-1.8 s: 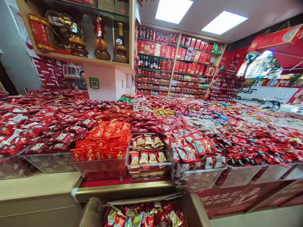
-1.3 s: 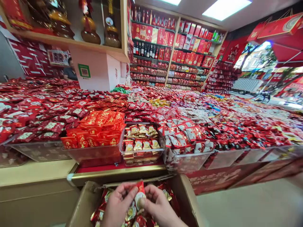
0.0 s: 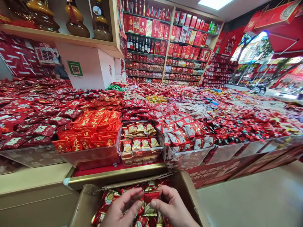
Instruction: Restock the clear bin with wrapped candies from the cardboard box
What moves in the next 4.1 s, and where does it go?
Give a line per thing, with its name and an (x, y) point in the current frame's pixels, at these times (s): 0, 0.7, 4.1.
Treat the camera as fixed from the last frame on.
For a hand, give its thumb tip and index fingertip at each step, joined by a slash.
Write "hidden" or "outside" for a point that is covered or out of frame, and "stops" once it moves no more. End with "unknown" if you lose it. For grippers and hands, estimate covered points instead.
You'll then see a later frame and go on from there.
red and gold wrapped candy: (151, 204) (167, 211) hidden
left hand: (141, 203)/(143, 192) (137, 146)/(135, 144) (139, 141)/(135, 141)
right hand: (152, 202)/(154, 204) (169, 209)/(169, 210) (136, 148)/(135, 150)

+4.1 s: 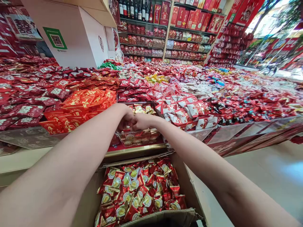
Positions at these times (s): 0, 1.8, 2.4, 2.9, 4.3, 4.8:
red and gold wrapped candy: hidden (152, 180) (148, 175) (147, 139) hidden hidden
left hand: (136, 123)/(132, 124) (136, 198)/(139, 187) (146, 173)/(148, 166) (134, 190)/(137, 185) unknown
right hand: (133, 130)/(132, 132) (158, 184)/(155, 185) (152, 169)/(154, 174) (153, 141)/(150, 140) (137, 148)/(133, 151) (166, 195)/(157, 182)

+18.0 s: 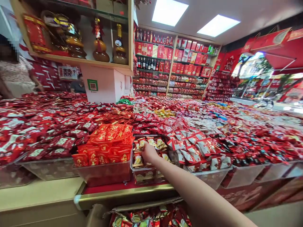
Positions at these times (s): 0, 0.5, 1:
right hand: (141, 154)/(142, 151) outside (151, 208)/(154, 225)

